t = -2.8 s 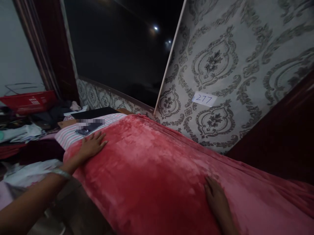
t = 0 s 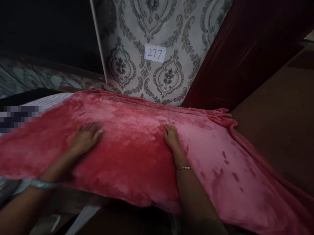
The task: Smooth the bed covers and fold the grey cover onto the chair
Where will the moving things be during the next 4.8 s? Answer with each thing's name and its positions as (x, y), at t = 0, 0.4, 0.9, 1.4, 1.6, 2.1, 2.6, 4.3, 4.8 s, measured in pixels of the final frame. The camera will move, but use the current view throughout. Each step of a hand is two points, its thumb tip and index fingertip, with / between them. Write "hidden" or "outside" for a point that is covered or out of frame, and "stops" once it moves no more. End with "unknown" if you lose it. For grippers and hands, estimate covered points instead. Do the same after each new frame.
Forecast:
left hand: (104, 131)/(103, 123) (151, 176)/(157, 160) (109, 146)/(108, 133) (154, 138)/(155, 129) (134, 123)/(134, 117) (141, 120)/(143, 114) (124, 107)/(123, 103) unknown

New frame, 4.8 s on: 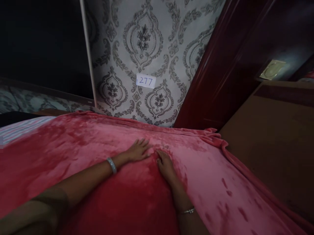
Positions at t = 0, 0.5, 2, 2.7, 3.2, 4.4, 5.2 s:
left hand: (149, 155)/(151, 145) (130, 158)/(134, 147) outside/(129, 202) (94, 195)/(104, 172) outside/(118, 231) (167, 174)/(165, 159) (149, 156)/(148, 146)
right hand: (158, 160)/(154, 151) (160, 161)/(154, 151) (158, 156)/(154, 153) (158, 157)/(154, 154) (158, 157)/(154, 155) (204, 154)/(194, 150) (153, 158)/(155, 148)

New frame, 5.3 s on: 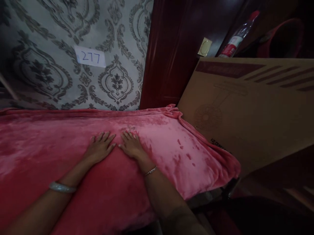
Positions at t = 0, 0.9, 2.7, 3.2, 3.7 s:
right hand: (117, 146)/(120, 136) (169, 153)/(171, 143) (196, 144)/(200, 139) (196, 155)/(201, 149) (160, 151)/(162, 140)

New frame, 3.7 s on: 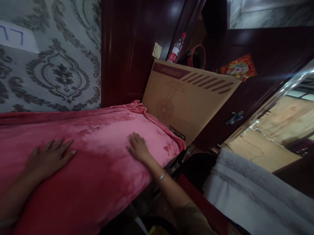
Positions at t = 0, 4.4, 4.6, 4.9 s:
right hand: (130, 146)/(131, 136) (127, 133)/(125, 129) (128, 132)/(126, 132) (127, 128)/(128, 129)

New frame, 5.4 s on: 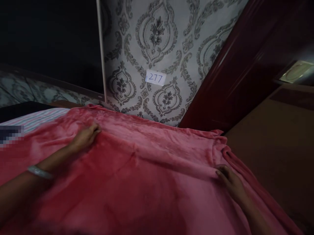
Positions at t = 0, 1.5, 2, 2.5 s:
pink-red plush blanket: (142, 173) (136, 185) (134, 177) (132, 178)
left hand: (100, 131)/(99, 133) (65, 137)/(69, 133) (59, 127)/(63, 126) (60, 137)/(64, 136)
right hand: (216, 170)/(215, 169) (215, 176)/(213, 175) stops

